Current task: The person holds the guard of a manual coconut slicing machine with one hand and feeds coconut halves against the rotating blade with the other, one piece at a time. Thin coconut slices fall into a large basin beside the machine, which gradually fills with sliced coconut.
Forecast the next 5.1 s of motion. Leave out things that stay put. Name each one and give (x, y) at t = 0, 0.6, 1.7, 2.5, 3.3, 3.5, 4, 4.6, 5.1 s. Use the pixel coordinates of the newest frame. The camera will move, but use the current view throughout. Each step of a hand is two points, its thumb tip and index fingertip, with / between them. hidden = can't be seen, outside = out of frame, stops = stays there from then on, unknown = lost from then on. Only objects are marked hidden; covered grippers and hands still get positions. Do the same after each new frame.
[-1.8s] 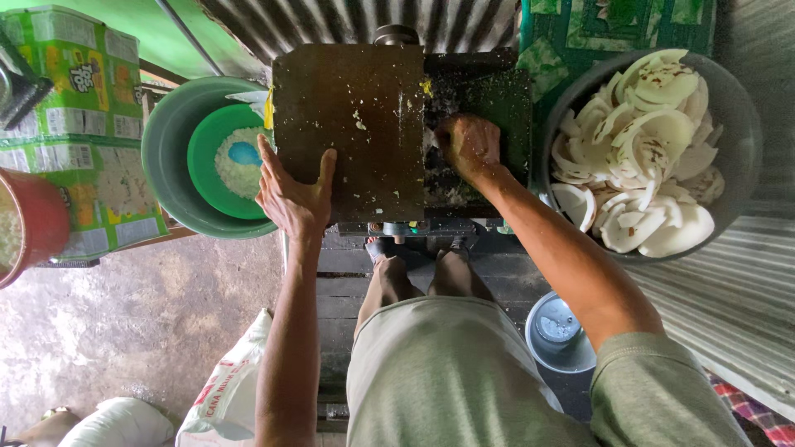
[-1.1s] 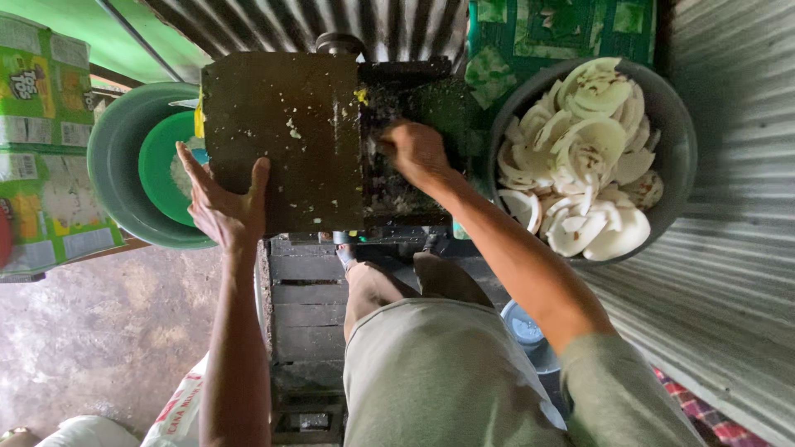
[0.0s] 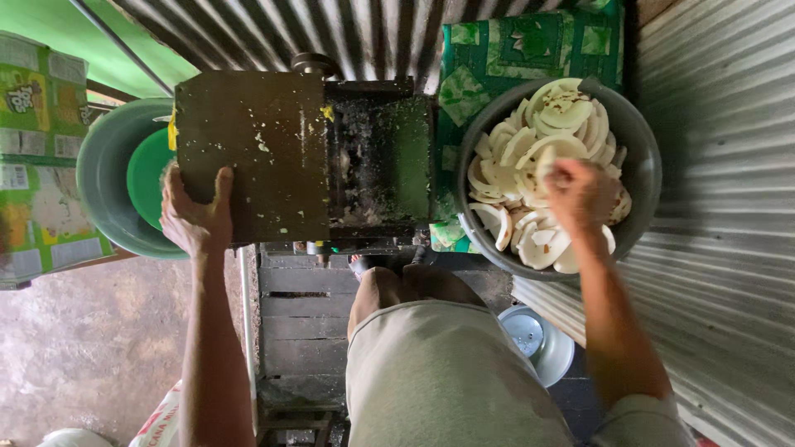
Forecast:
brown-speckled coconut piece: (555, 155) (605, 171) (336, 151) (334, 150) (330, 163) (331, 164) (336, 198) (336, 194) (335, 173)
left hand: (232, 170)/(177, 161) (212, 175)/(154, 168) (188, 185)/(127, 179) stops
right hand: (549, 171)/(556, 164) (648, 179)/(650, 155) (357, 165)/(347, 140) (345, 163)/(351, 145) (333, 180)/(340, 146) (335, 174)/(339, 150) (349, 214)/(351, 178) (350, 207)/(350, 180) (344, 188)/(352, 165)

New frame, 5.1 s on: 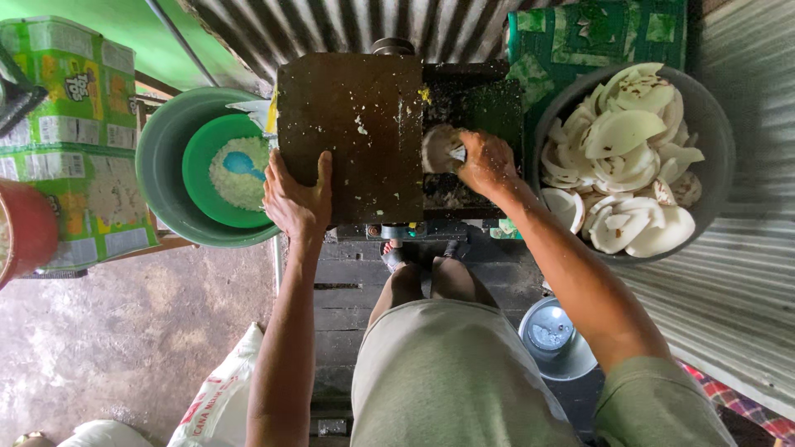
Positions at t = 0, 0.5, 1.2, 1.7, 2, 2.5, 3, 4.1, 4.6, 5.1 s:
brown-speckled coconut piece: (441, 149) (437, 148) (432, 148) (449, 144) (444, 144) (439, 145) (443, 146) (435, 143) (436, 143) (450, 136)
left hand: (329, 154)/(272, 148) (329, 152)/(270, 147) (325, 154)/(269, 148) (331, 156)/(276, 152) (330, 155)/(276, 150) (330, 154)/(273, 149) (332, 153)/(277, 147) (333, 148)/(277, 144) (336, 152)/(282, 146) (351, 145)/(299, 139)
right hand: (448, 164)/(457, 142) (455, 160)/(455, 145) (446, 159)/(441, 142) (455, 155)/(459, 125) (465, 145)/(446, 131) (464, 136)/(456, 119) (460, 153)/(459, 142) (453, 143)/(459, 142) (459, 138)/(459, 137) (468, 139)/(461, 128)

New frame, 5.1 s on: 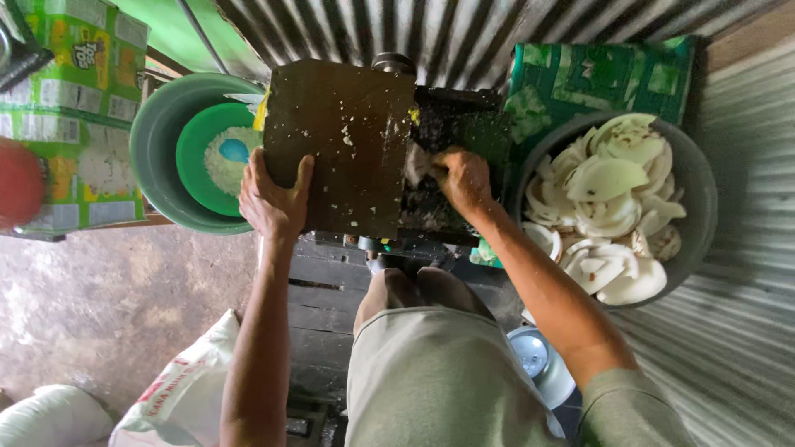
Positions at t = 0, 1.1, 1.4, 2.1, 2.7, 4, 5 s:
brown-speckled coconut piece: (417, 163) (420, 156) (421, 156) (417, 156) (417, 161) (424, 160) (551, 153)
left hand: (310, 160)/(259, 147) (311, 148)/(259, 137) (313, 149)/(261, 139) (310, 152)/(258, 141) (310, 154)/(258, 144) (315, 156)/(266, 146) (331, 160)/(282, 149)
right hand: (435, 169)/(430, 156) (448, 160)/(442, 158) (447, 159)/(434, 153) (438, 164)/(424, 155) (429, 167)/(422, 157) (437, 158)/(432, 159) (546, 153)/(555, 140)

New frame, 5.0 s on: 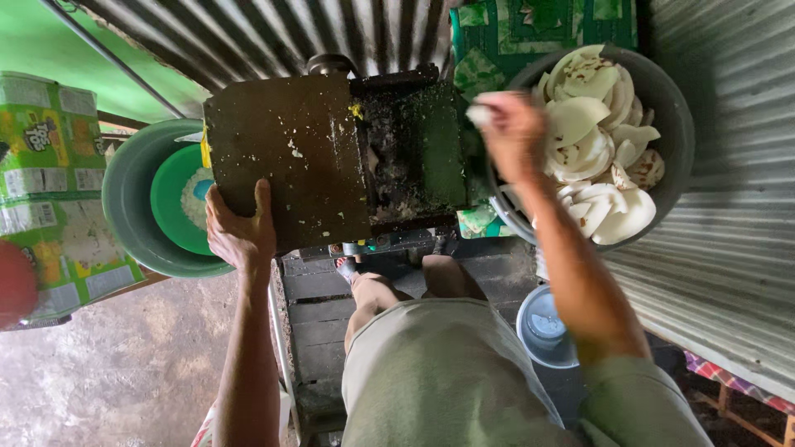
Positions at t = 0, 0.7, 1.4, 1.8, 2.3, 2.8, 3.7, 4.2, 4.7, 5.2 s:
curved white coconut piece: (574, 120) (574, 120) (574, 120) (568, 119) (497, 124) (401, 156) (389, 154) (389, 156) stops
left hand: (265, 182)/(214, 185) (266, 186)/(217, 188) (262, 185)/(211, 186) (263, 184)/(214, 186) (256, 185)/(209, 187) (249, 187)/(199, 189) stops
right hand: (475, 116)/(480, 101) (546, 160)/(544, 150) (616, 262)/(607, 257) (537, 158)/(558, 123) (516, 161)/(517, 109) (402, 176)/(392, 142) (396, 176)/(393, 155) (406, 174)/(402, 163) (400, 170)/(404, 165) (397, 165)/(404, 168)

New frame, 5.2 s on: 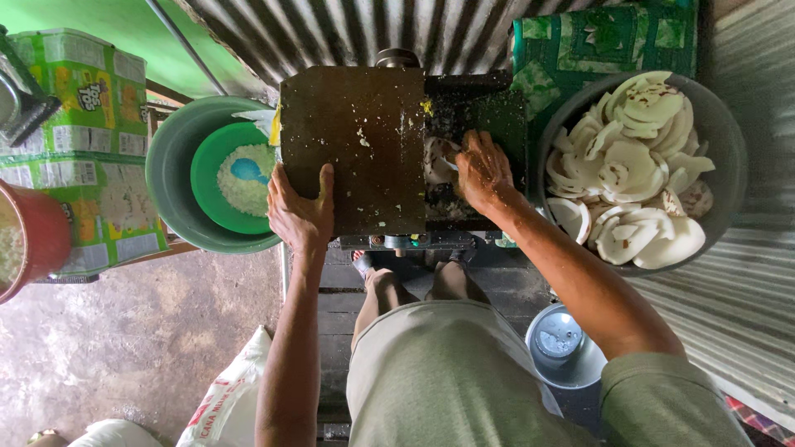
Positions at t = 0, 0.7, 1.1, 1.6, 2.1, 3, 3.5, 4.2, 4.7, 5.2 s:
right hand: (463, 165)/(468, 168) (462, 169)/(455, 151) (466, 176)/(461, 155) (465, 171)/(454, 156) (466, 157)/(459, 149) (461, 164)/(450, 156) (460, 165)/(451, 147) (466, 156)/(451, 150) (453, 162)/(440, 154) (449, 155)/(438, 150)

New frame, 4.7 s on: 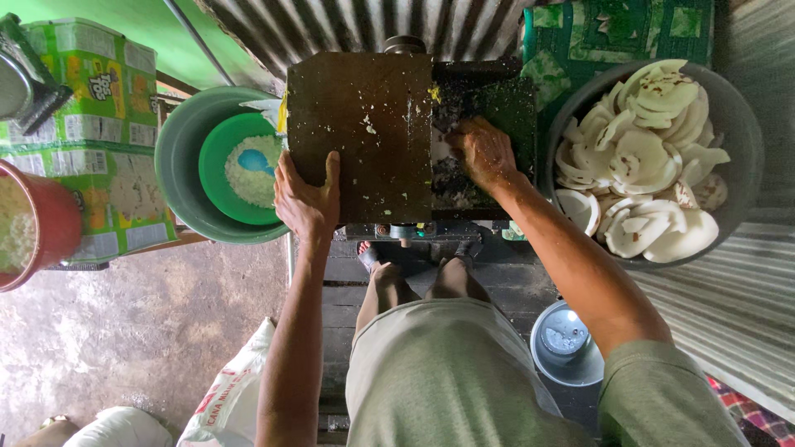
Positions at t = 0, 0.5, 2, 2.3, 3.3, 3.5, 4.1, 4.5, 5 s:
curved white coconut piece: (442, 145) (443, 146) (512, 132) (604, 211) hidden hidden hidden hidden hidden
white coconut wedge: (578, 210) (578, 210) (578, 210) (578, 210) (578, 210) (578, 210) (578, 210) (574, 202) (585, 179)
left hand: (336, 155)/(285, 150) (337, 154)/(286, 150) (345, 155)/(300, 152) (355, 149)/(311, 149) (355, 144)/(311, 145) (351, 147)/(309, 148) (354, 150)/(312, 152) (354, 150)/(313, 152) (351, 148)/(305, 148)
right hand: (460, 150)/(447, 142) (455, 143)/(445, 137) (521, 135)/(514, 127) (602, 207)/(598, 195) (646, 195)/(651, 180) (650, 197)/(653, 182) (614, 201)/(610, 175) (581, 195)/(575, 180) (614, 179)/(612, 148)

